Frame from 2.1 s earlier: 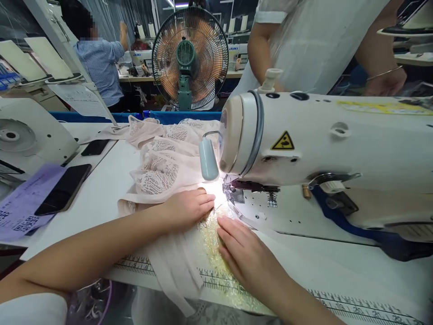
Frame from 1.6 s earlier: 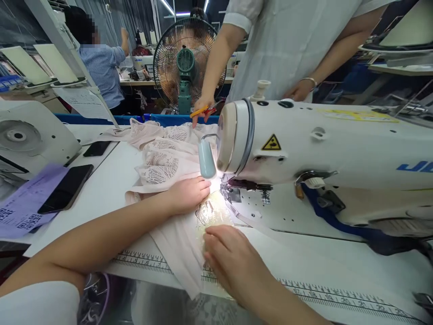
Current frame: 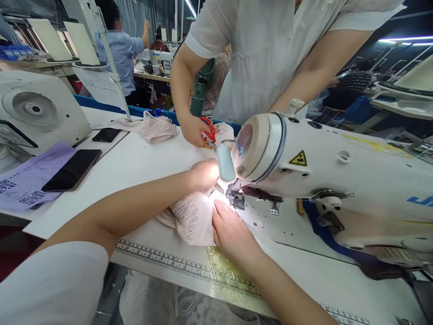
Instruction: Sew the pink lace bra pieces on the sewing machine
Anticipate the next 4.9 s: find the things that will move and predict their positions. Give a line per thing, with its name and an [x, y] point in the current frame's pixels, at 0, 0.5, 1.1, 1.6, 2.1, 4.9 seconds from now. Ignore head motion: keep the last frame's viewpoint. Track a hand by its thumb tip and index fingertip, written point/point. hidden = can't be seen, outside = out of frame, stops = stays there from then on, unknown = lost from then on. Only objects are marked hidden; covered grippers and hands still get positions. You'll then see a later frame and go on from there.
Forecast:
pink lace bra: [195, 215] [194, 212] [198, 212] [198, 210] [192, 206] [192, 155]
left hand: [219, 180]/[218, 181] [217, 216]/[216, 211] [217, 214]/[216, 210] [216, 212]/[219, 207] [223, 213]/[222, 203] outside/[203, 319]
right hand: [214, 222]/[208, 207] [224, 245]/[221, 226] [224, 255]/[222, 236] [224, 251]/[222, 234] [222, 246]/[221, 230] outside

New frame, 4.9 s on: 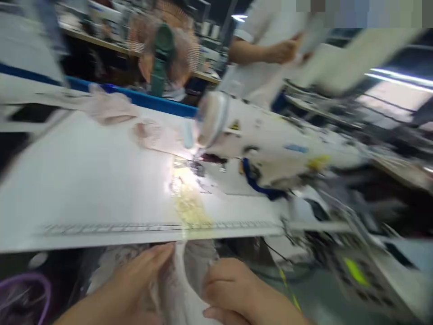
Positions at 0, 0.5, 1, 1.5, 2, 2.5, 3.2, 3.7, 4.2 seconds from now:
pink lace bra: [184, 284] [152, 231] [133, 181] [136, 184] [140, 176] [140, 171] [142, 170] [142, 167] [144, 171]
right hand: [208, 313]/[203, 313] [209, 226]/[200, 224] [189, 184]/[185, 185] [195, 199]/[192, 198] [195, 208]/[192, 199] [195, 204]/[192, 195] [193, 202]/[188, 195] [197, 200]/[191, 194] [168, 224]/[164, 222]

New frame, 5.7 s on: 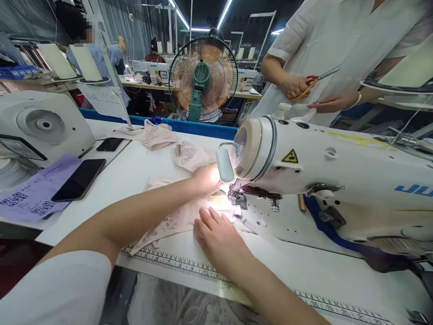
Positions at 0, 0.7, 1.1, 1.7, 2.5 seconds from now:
pink lace bra: [173, 215] [174, 220] [178, 218] [179, 214] [176, 199]
left hand: [225, 180]/[220, 185] [218, 221]/[208, 223] [222, 218]/[218, 214] [223, 217]/[221, 209] [224, 221]/[221, 223]
right hand: [203, 236]/[197, 225] [222, 257]/[217, 232] [230, 251]/[224, 229] [233, 252]/[229, 231] [229, 243]/[225, 221]

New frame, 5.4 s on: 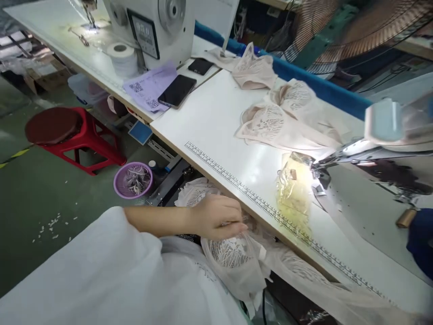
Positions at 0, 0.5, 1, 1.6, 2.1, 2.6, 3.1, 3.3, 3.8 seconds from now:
pink lace bra: [291, 269] [302, 222] [317, 158] [252, 146] [249, 144] [255, 141] [257, 135] [260, 136] [266, 134]
left hand: [253, 239]/[247, 234] [281, 181]/[283, 180] unknown

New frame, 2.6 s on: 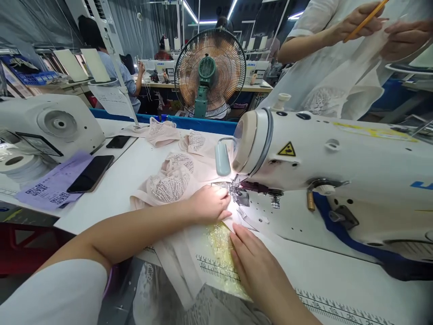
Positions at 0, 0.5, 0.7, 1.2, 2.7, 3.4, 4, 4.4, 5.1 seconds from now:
pink lace bra: [173, 200] [171, 196] [173, 196] [176, 192] [177, 207] [182, 211] [175, 202] [171, 202] [172, 196]
left hand: [230, 215]/[226, 202] [225, 210]/[221, 210] [216, 218]/[220, 218] [218, 213]/[222, 213] [150, 191]/[159, 183] unknown
right hand: [235, 249]/[228, 235] [228, 239]/[222, 225] [225, 237]/[218, 221] [230, 241]/[221, 229] [227, 247]/[213, 249] [221, 219]/[220, 220] [218, 218]/[214, 212] [224, 251]/[223, 232] [227, 241]/[225, 225]

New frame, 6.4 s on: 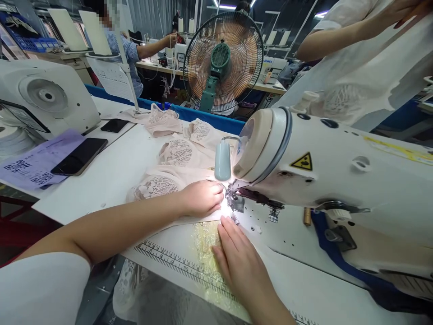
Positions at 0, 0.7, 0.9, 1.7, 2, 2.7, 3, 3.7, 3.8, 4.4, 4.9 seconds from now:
pink lace bra: [166, 193] [164, 191] [166, 187] [179, 167] [181, 159] stops
pink lace bra: hidden hidden hidden [159, 310] [152, 313] outside outside [147, 198] [148, 201] [154, 199] [157, 191]
left hand: [221, 206]/[218, 200] [216, 211]/[219, 211] [215, 204]/[219, 206] [163, 198]/[169, 182] [164, 191]/[170, 174] [129, 313]/[142, 296] outside/[165, 319] [151, 168]/[161, 158] [164, 174]/[176, 171] [220, 229]/[221, 209] [220, 221]/[221, 204]

